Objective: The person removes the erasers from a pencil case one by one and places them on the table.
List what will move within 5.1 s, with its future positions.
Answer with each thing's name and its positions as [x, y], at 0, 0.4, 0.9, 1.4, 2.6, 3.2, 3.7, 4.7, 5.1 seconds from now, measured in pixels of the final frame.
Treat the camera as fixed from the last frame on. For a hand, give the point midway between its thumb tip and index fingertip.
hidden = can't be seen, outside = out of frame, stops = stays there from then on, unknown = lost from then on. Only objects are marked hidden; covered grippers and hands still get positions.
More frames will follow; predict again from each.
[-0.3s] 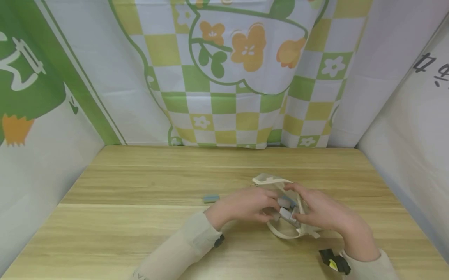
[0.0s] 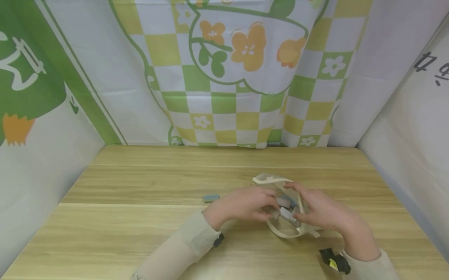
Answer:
gray-brown eraser: [272, 212] [267, 208] [260, 205] [251, 200] [235, 190] [226, 196] [219, 202] [217, 208] [216, 210]
left hand: [267, 212] [263, 208] [255, 205] [249, 199] [232, 190] [222, 196] [215, 201] [214, 208] [213, 211]

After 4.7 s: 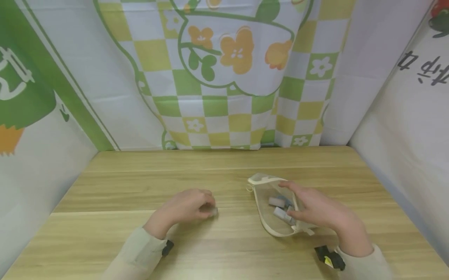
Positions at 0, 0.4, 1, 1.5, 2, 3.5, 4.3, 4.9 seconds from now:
left hand: [208, 211] [207, 213] [205, 214] [206, 215] [208, 210] [238, 201] [259, 203] [273, 207]
right hand: [274, 196] [275, 197] [274, 198] [276, 197] [276, 197] [277, 197] [279, 197] [283, 195]

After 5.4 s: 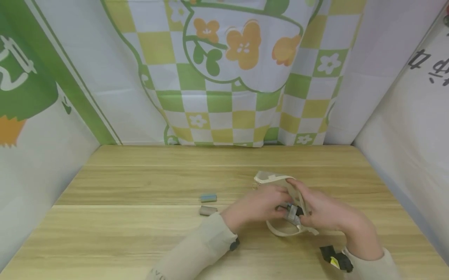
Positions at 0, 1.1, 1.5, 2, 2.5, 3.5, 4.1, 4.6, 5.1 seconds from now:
small pale gray eraser: [293, 212] [293, 211] [292, 214] [292, 215] [292, 215] [292, 216] [289, 219] [285, 218] [282, 216]
left hand: [281, 207] [286, 210] [286, 212] [285, 214] [286, 214] [285, 214] [282, 215] [280, 214] [276, 215]

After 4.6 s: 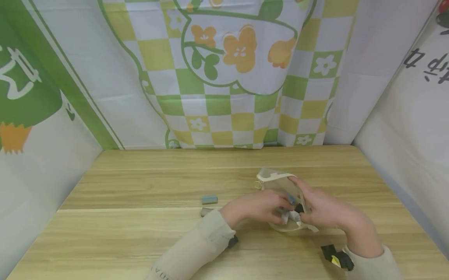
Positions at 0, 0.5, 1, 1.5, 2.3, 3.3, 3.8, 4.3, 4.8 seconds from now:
small pale gray eraser: [285, 218] [282, 216] [278, 214] [275, 211] [266, 208] [245, 202] [235, 202] [225, 203] [217, 204]
left hand: [280, 214] [277, 215] [273, 213] [271, 208] [262, 206] [242, 200] [232, 200] [222, 202] [214, 202]

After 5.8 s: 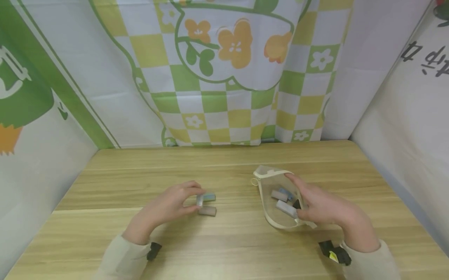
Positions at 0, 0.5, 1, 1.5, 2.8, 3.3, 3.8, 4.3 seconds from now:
small pale gray eraser: [200, 201] [195, 201] [191, 201] stops
left hand: [197, 199] [192, 199] [188, 199] [188, 201] [190, 203] [191, 199] [197, 195] [211, 193]

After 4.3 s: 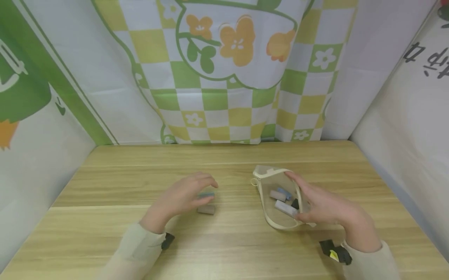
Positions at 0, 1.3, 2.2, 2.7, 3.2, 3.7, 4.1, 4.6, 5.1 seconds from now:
beige mesh pencil case: [279, 198] [279, 198] [280, 198] [282, 196] [284, 193] stops
left hand: [210, 191] [244, 196] [264, 199] [273, 205] [277, 205] [279, 208] [279, 210] [278, 211] [275, 214]

